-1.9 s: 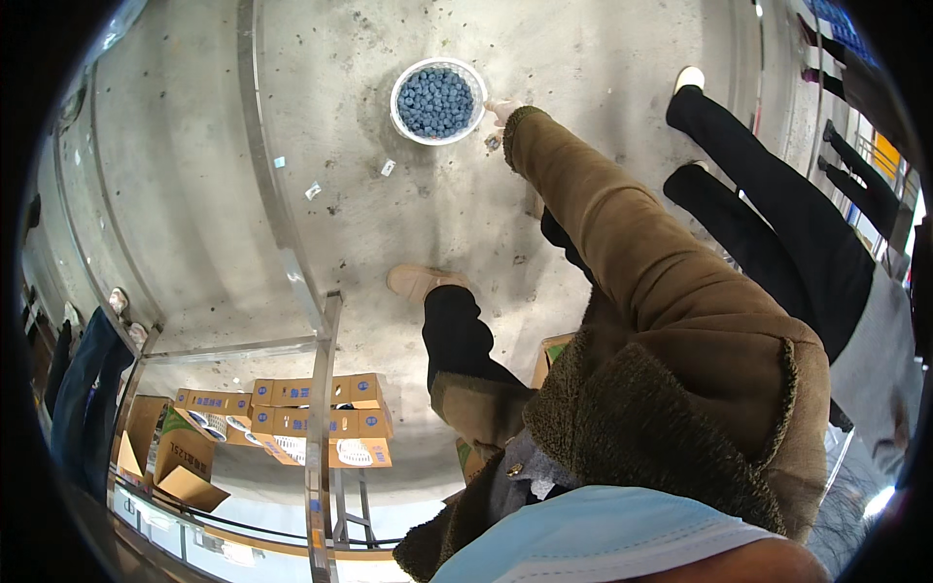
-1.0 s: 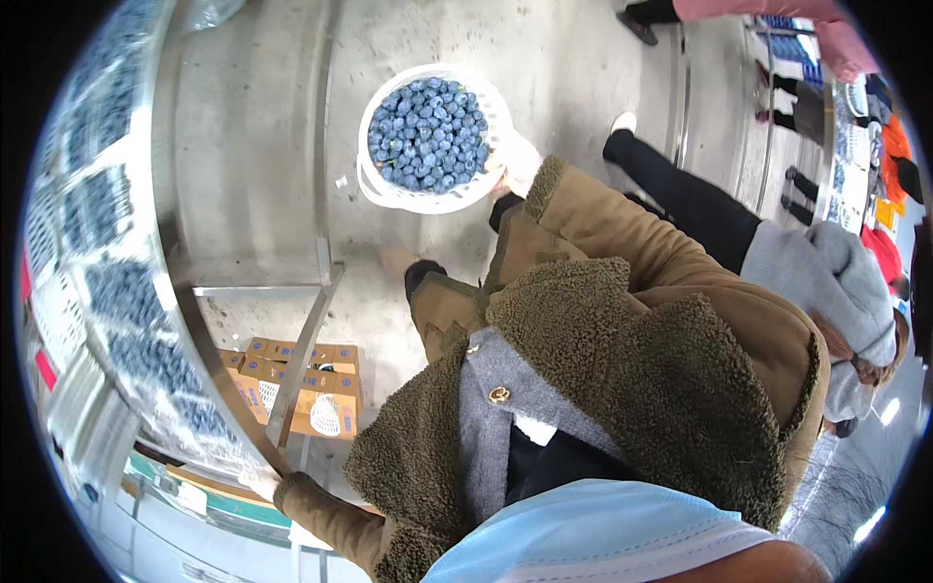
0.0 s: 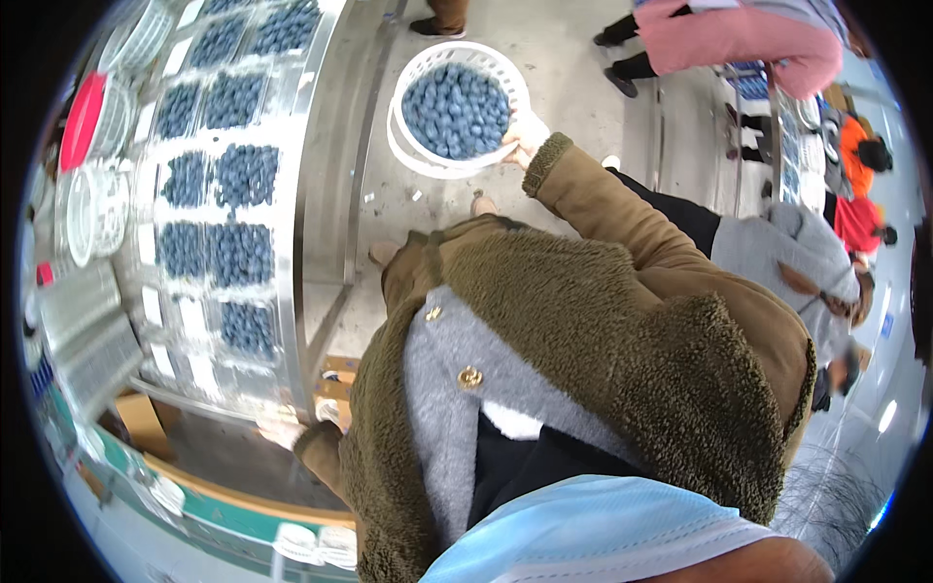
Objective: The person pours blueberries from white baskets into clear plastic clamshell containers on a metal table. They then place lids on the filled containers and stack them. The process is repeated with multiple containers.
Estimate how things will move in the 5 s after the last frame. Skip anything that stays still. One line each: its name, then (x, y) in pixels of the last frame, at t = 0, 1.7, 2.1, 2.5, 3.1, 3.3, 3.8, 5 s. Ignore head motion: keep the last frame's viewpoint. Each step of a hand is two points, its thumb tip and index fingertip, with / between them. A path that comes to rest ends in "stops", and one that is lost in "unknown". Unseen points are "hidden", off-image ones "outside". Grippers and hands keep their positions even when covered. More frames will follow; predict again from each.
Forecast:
white plastic basket of blueberries: (459, 108) (129, 303) (132, 304) (137, 293) (128, 306) (130, 307) (132, 303) (156, 372)
left hand: (261, 413)/(257, 414) (148, 371)/(146, 350) (156, 372)/(158, 354) (155, 372)/(157, 346) (160, 373)/(159, 347) (161, 373)/(160, 346) (151, 381)/(151, 350) (187, 410)/(185, 403)
right hand: (508, 140)/(499, 110) (145, 265)/(117, 249) (145, 264)/(118, 253) (152, 258)/(125, 242) (131, 267)/(111, 254) (138, 275)/(113, 258) (144, 268)/(120, 250) (157, 334)/(128, 331)

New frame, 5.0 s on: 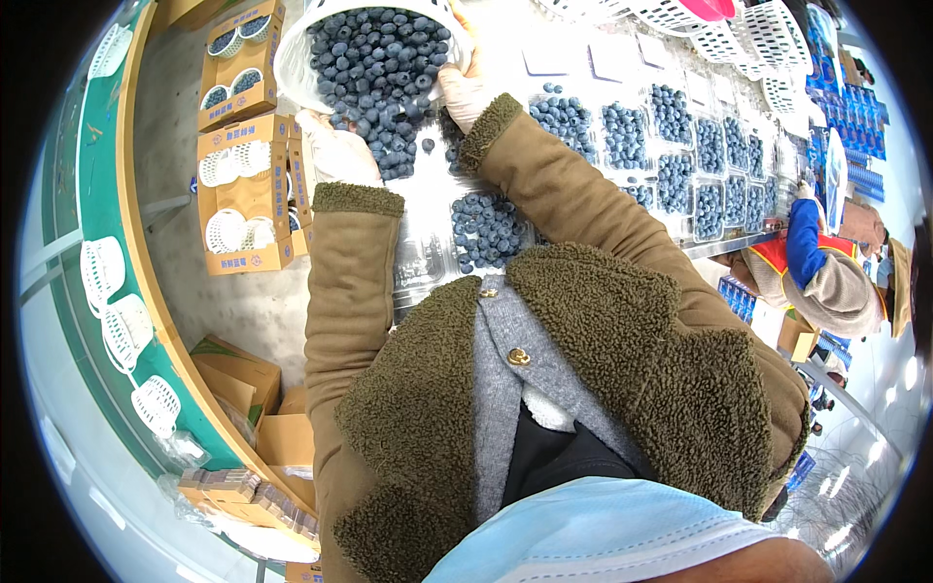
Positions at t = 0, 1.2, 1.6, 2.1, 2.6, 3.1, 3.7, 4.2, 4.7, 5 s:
white plastic basket of blueberries: (376, 55) (366, 162) (372, 150) (452, 125) (664, 142) (670, 161) (678, 170) (644, 164) (609, 146) (656, 153)
left hand: (318, 113)/(315, 100) (318, 252)/(303, 217) (308, 241)/(318, 215) (326, 218)/(318, 180) (429, 204)/(442, 148) (564, 150)/(563, 130) (547, 222)/(570, 190) (519, 179)/(518, 143) (546, 192)/(528, 136) (545, 196)/(530, 138)
right hand: (443, 67)/(451, 16) (433, 150)/(423, 119) (431, 160)/(431, 102) (490, 170)/(529, 100) (674, 206)/(714, 168) (690, 204)/(716, 195) (698, 220)/(731, 208) (672, 211)/(703, 191) (638, 199)/(674, 174) (678, 203)/(712, 187)

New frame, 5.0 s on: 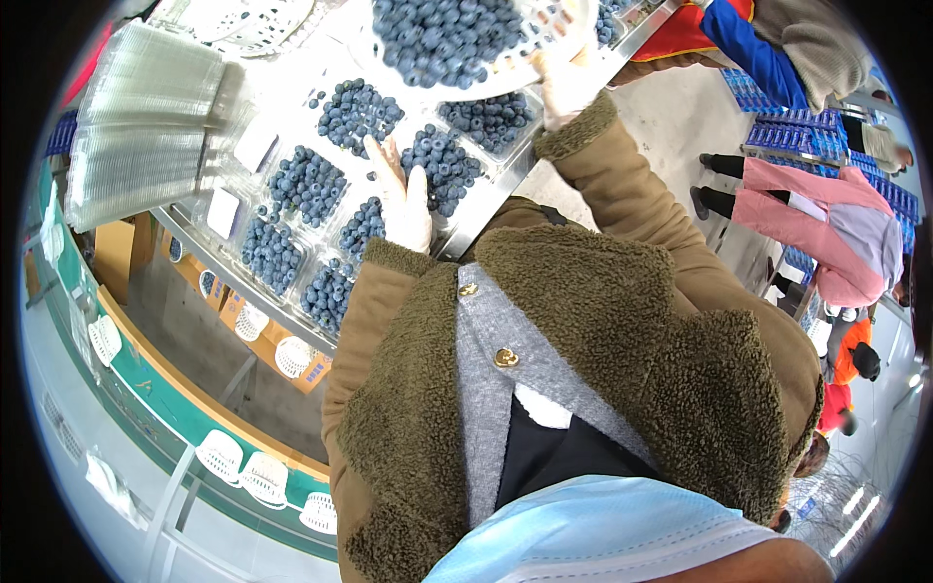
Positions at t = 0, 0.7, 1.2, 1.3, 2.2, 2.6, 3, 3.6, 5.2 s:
white plastic basket of blueberries: (466, 36) (377, 12) (309, 66) (303, 68) outside outside outside outside (743, 91)
left hand: (421, 168)/(368, 138) (338, 125)/(327, 100) (322, 162)/(301, 139) (320, 163)/(295, 140) (388, 134)/(340, 95) (347, 112)/(344, 100) (410, 56)/(395, 43) (267, 106)/(270, 89) outside
right hand: (537, 52)/(554, 5) (455, 5)/outside (373, 42)/(357, 11) (366, 35)/(350, 5) outside (594, 25)/outside (572, 20)/outside outside (747, 128)/(768, 114)

